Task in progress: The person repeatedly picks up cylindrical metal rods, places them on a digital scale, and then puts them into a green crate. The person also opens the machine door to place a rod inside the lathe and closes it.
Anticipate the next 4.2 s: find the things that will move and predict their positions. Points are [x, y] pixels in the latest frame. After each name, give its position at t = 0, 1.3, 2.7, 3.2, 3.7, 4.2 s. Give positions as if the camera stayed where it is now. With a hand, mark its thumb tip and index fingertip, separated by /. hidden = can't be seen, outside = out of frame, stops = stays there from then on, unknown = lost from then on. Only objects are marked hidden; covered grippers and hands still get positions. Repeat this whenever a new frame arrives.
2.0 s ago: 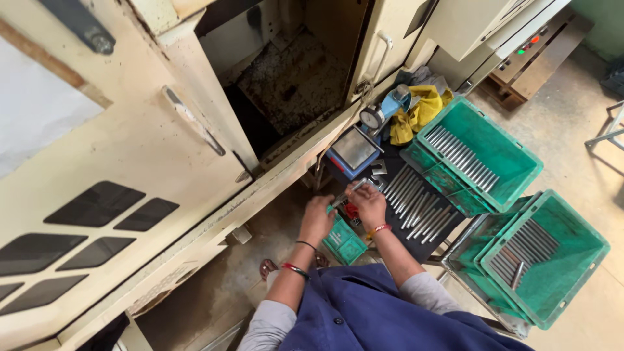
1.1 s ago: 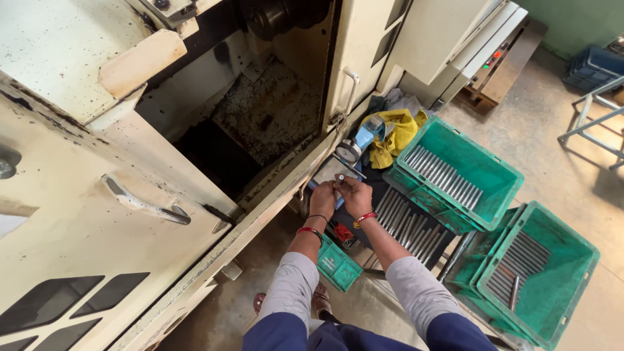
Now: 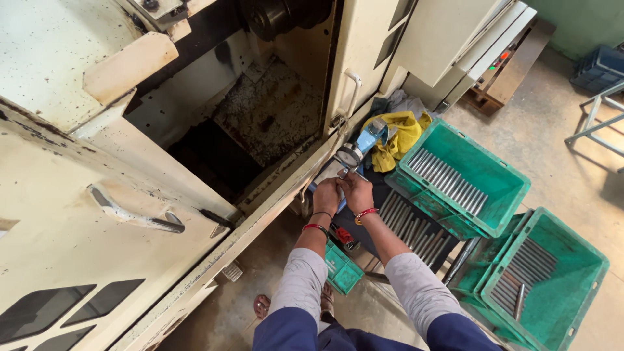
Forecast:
cylindrical steel rod: [341, 176] [340, 173] [348, 175] [352, 224] [318, 276] [310, 292]
left hand: [339, 180]/[339, 179] [339, 176]/[340, 173] [351, 178]/[349, 170] [362, 233]/[358, 228] [329, 280]/[323, 277] [322, 297]/[316, 292]
right hand: [340, 179]/[341, 173] [339, 173]/[341, 168] [367, 192]/[369, 196] [362, 196]/[381, 182] [371, 213]/[379, 199] [367, 240]/[372, 215]

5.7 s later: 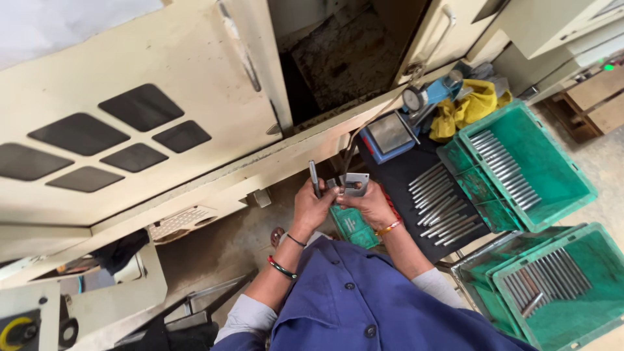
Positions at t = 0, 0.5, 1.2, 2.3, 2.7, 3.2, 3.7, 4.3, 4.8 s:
cylindrical steel rod: [315, 180] [286, 186] [304, 190] [335, 188] [339, 193] [345, 197] [339, 212] [317, 213] [337, 220]
silver slotted snap gauge: [357, 184] [347, 200] [340, 198] [342, 200] [346, 207] [349, 206] [338, 205] [347, 195] [351, 191]
dark flat metal gauge: [333, 184] [322, 183] [331, 188] [336, 183] [338, 186] [342, 189] [343, 199] [343, 210] [344, 198]
left hand: [337, 189]/[324, 192] [316, 193]/[298, 192] [331, 192]/[315, 195] [321, 197]/[324, 184] [321, 200]/[328, 188] [334, 205]/[334, 192] [347, 226]/[331, 207] [335, 221]/[311, 226] [336, 219]/[331, 213]
right hand: [342, 197]/[343, 185] [352, 185]/[348, 195] [346, 175]/[332, 186] [346, 181]/[336, 189] [345, 181]/[333, 194] [351, 182]/[342, 196] [340, 192]/[335, 204] [360, 166]/[349, 188] [377, 167]/[354, 188]

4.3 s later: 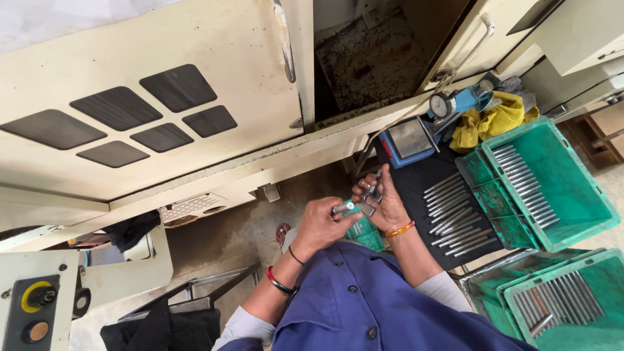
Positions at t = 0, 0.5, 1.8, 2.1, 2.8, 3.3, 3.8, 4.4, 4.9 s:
cylindrical steel rod: [342, 208] [362, 216] [345, 186] [355, 190] [355, 199] [358, 201] [360, 207] [358, 212] [363, 210]
silver slotted snap gauge: [371, 193] [376, 190] [356, 193] [358, 195] [355, 200] [357, 199] [358, 205] stops
dark flat metal gauge: [367, 208] [370, 195] hidden hidden hidden hidden hidden hidden hidden
left hand: [359, 217]/[335, 220] [360, 215]/[357, 208] [336, 198]/[337, 185] [340, 197]/[347, 183] [345, 207]/[344, 199] [355, 213]/[349, 205] [373, 218]/[351, 217] [371, 219]/[347, 228] [374, 215]/[352, 223]
right hand: [388, 166]/[375, 186] [406, 168]/[382, 187] [365, 166]/[361, 189] [364, 167]/[353, 187] [355, 176]/[351, 204] [356, 176]/[358, 204] [355, 186]/[359, 204] [345, 192]/[348, 200] [347, 195]/[351, 198]

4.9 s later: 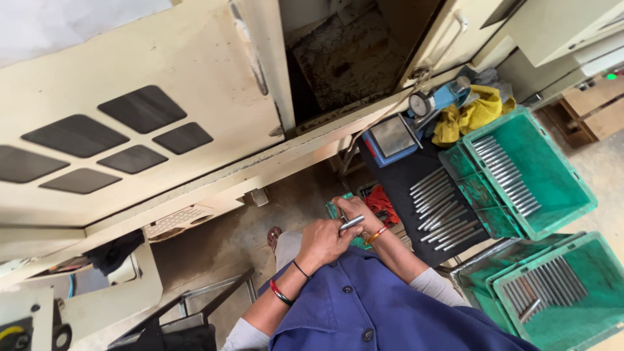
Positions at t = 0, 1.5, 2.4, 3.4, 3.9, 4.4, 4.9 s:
cylindrical steel rod: [349, 224] [360, 175] [382, 198] [308, 188] [291, 190] [274, 197] [268, 197]
silver slotted snap gauge: [342, 214] [404, 171] stops
left hand: [360, 229]/[339, 238] [354, 191]/[355, 180] [364, 208]/[366, 201] [300, 177]/[303, 166] [284, 174]/[286, 164] [267, 178]/[267, 169] [260, 181]/[260, 171]
right hand: [332, 207]/[337, 208] [359, 175]/[358, 171] [379, 196]/[383, 189] [306, 188]/[303, 178] [287, 188]/[284, 179] [270, 196]/[265, 185] [262, 197]/[258, 186]

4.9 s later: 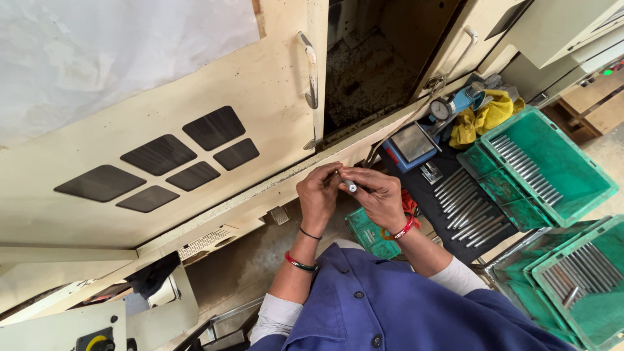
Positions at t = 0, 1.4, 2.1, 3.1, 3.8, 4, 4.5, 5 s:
cylindrical steel rod: [349, 185] [385, 173] [426, 133] [428, 124] [431, 118] [432, 118] [431, 134] [551, 147]
left hand: [338, 174]/[338, 165] [379, 181]/[383, 171] [425, 135]/[424, 134] [426, 126]/[427, 125] [429, 122]/[431, 118] [429, 122]/[431, 117] [430, 140]/[432, 136] [545, 143]/[547, 146]
right hand: [346, 185]/[343, 175] [385, 179]/[386, 169] [422, 135]/[425, 130] [426, 129]/[428, 121] [428, 123]/[431, 115] [428, 121]/[432, 118] [428, 140]/[429, 136] [544, 149]/[552, 142]

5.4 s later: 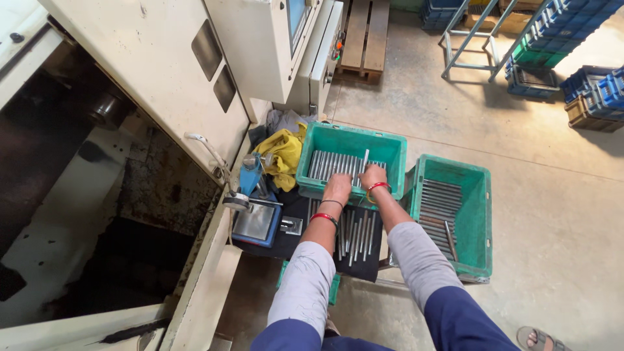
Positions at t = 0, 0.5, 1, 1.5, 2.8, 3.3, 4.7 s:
yellow cloth: [281, 155] [281, 155] [286, 153] [293, 278] outside outside outside
left hand: [350, 174]/[352, 178] [350, 177]/[353, 175] [275, 302]/[280, 311] outside/[220, 347] outside outside outside
right hand: [353, 171]/[363, 167] [350, 171]/[358, 165] [281, 174]/[277, 149] [295, 286]/[283, 274] outside outside outside

